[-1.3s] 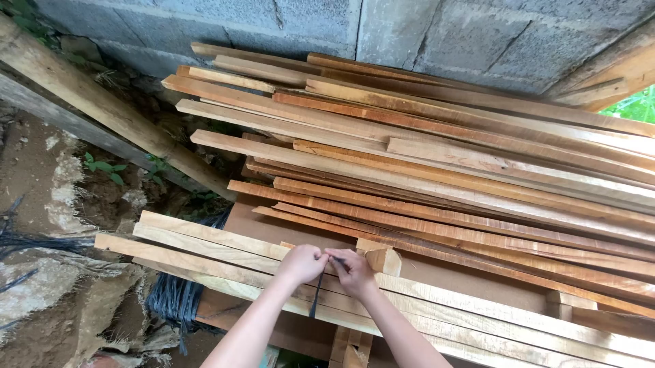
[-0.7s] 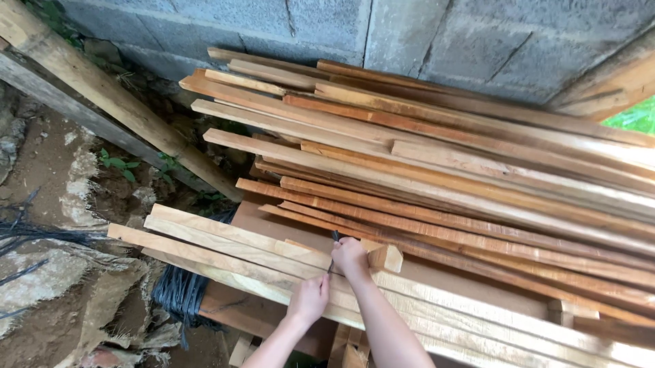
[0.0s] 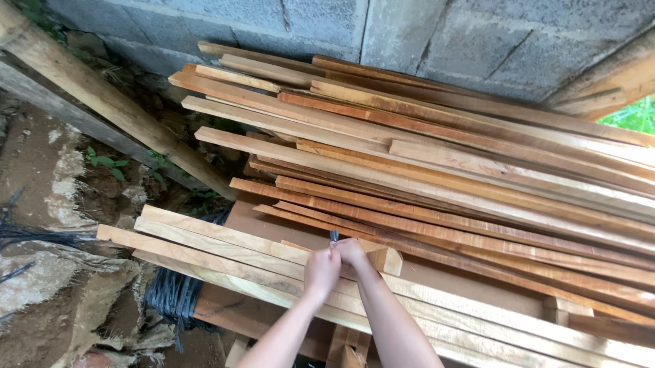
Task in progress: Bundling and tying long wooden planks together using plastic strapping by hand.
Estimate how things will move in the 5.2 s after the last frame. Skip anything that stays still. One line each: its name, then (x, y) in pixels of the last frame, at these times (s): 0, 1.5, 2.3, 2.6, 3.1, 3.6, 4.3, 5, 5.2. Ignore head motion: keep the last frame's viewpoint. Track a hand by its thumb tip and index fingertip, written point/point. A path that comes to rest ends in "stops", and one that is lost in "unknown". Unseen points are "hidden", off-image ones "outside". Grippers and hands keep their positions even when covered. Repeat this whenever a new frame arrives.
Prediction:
black plastic strap: (334, 250) (331, 263) (331, 266) (331, 263) (332, 262) (333, 259) (333, 268) (328, 276) (333, 257)
left hand: (335, 249)/(339, 267) (328, 270)/(323, 287) (328, 271)/(325, 289) (329, 272)/(326, 291) (330, 268)/(327, 284) (328, 268)/(325, 286) (340, 257)/(326, 273) (335, 252)/(326, 266) (335, 253)/(330, 265)
right hand: (330, 244)/(331, 250) (333, 238)/(329, 242) (332, 242)/(329, 249) (333, 238)/(329, 245) (330, 237)/(333, 249) (336, 232)/(332, 237) (337, 237)/(340, 226) (339, 240)/(336, 248) (336, 243)/(337, 247)

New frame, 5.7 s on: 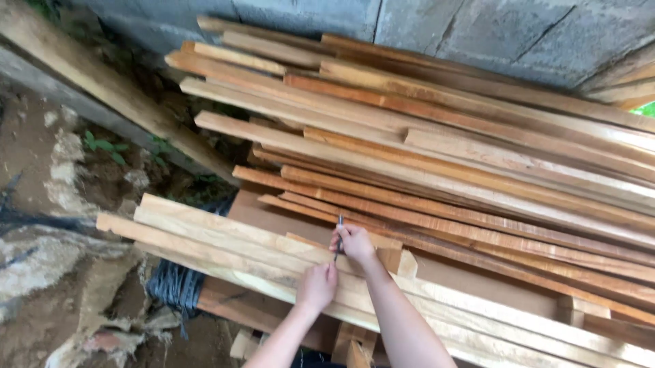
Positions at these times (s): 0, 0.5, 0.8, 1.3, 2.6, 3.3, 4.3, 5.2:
left hand: (334, 265)/(332, 275) (325, 232)/(324, 235) (322, 233)/(322, 213) (321, 245)/(321, 245) (337, 241)/(335, 247) (339, 247)/(340, 246) (340, 238)/(335, 239) (341, 246)/(336, 250)
right hand: (339, 226)/(333, 232) (330, 240)/(329, 245) (333, 235)/(331, 242) (335, 233)/(337, 242) (345, 248)/(342, 253) (343, 255)/(342, 245) (345, 228)/(338, 233) (346, 211)/(342, 220)

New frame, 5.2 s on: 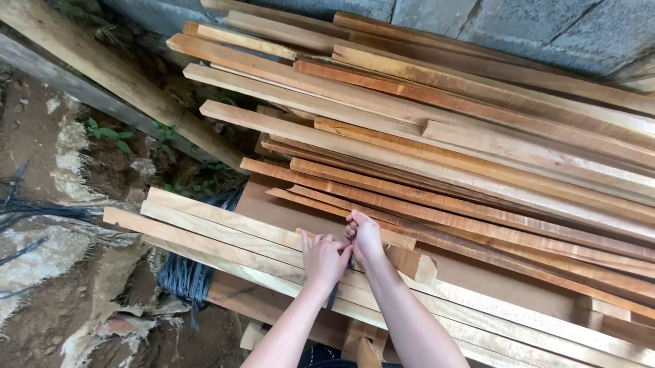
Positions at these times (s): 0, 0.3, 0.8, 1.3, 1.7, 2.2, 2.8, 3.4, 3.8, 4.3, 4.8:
bundle of pale wooden planks: (446, 319) (446, 319) (454, 318) (450, 326) (432, 315) (424, 312) (424, 312) (424, 312) (424, 312) (448, 315) (474, 322)
black plastic strap: hidden hidden hidden hidden hidden hidden (214, 293) (258, 310) (404, 292) (488, 329) (518, 333)
left hand: (350, 248)/(345, 251) (334, 258)/(306, 236) (320, 276)/(325, 275) (323, 279)/(322, 273) (307, 301)/(311, 303) (226, 307)/(226, 300) (210, 296)/(206, 289) (214, 296)/(206, 287) (279, 304)/(265, 293) (374, 312)/(362, 282) (452, 326)/(426, 291)
right hand: (356, 210)/(352, 219) (338, 226)/(351, 223) (326, 254)/(353, 257) (325, 254)/(354, 254) (323, 257)/(346, 227) (253, 316)/(260, 295) (225, 285)/(233, 285) (264, 314)/(269, 311) (411, 307)/(408, 300) (497, 341)/(497, 318) (523, 345)/(514, 325)

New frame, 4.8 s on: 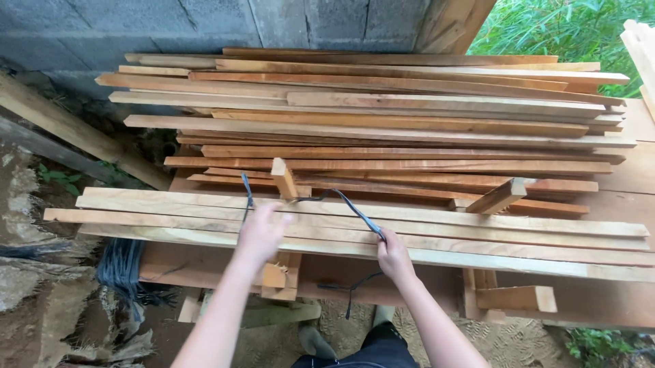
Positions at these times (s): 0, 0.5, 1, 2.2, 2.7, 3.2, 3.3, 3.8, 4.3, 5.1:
black plastic strap: (379, 234) (404, 227) (435, 262) (433, 255) (432, 259) (437, 253) (440, 252) (447, 239) (450, 207) (404, 295)
left hand: (293, 216)/(281, 204) (389, 269)/(382, 211) (392, 267)/(393, 212) (428, 220)/(398, 231) (435, 219)/(406, 231) (401, 268)/(414, 216) (401, 269)/(415, 218) (406, 268)/(420, 216) stops
right hand: (381, 240)/(377, 231) (407, 235)/(409, 217) (421, 262)/(417, 272) (424, 256)/(418, 260) (425, 257)/(419, 259) (429, 248)/(416, 255) (430, 245)/(417, 254) (432, 241)/(429, 247) (447, 213)/(441, 210) (415, 290)/(412, 290)

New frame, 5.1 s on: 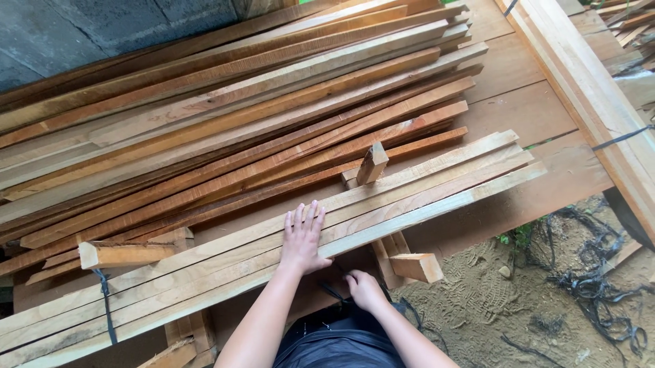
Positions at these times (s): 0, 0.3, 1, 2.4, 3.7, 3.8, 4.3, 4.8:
black plastic strap: (338, 286) (335, 279) (329, 204) (310, 194) (326, 207) (326, 206) (312, 204) (316, 207)
left hand: (329, 264)/(322, 207) (329, 265)/(321, 207) (319, 206)/(309, 212) (319, 194)/(310, 207) (309, 189)/(319, 202) (314, 189)/(323, 199) (312, 191)/(320, 203) (323, 208)/(319, 211)
right hand: (346, 277)/(345, 277) (344, 264)/(339, 260) (334, 271)/(338, 263) (325, 257)/(328, 263) (309, 166)/(304, 165) (304, 163)/(298, 163) (315, 214)/(316, 211) (318, 211)/(317, 214)

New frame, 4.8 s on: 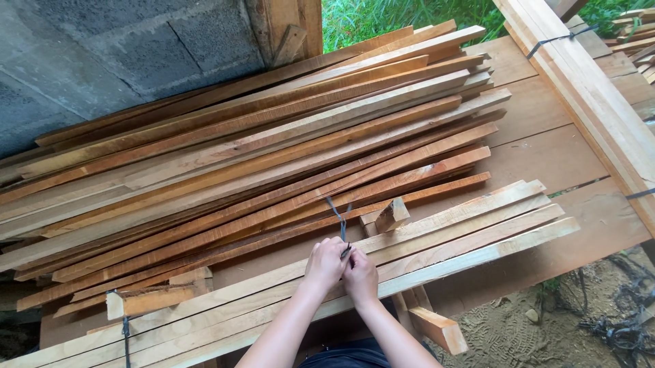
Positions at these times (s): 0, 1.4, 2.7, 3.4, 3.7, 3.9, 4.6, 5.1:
left hand: (352, 250)/(348, 253) (346, 243)/(348, 246) (344, 245)/(349, 249) (338, 235)/(344, 245) (341, 233)/(346, 243) (343, 230)/(347, 240) (333, 229)/(338, 238) (347, 236)/(350, 248)
right hand: (346, 252)/(345, 254) (352, 239)/(351, 243) (344, 265)/(351, 273) (347, 257)/(351, 245) (345, 250)/(343, 245) (346, 250)/(343, 248) (346, 261)/(345, 256) (347, 260)/(346, 255)

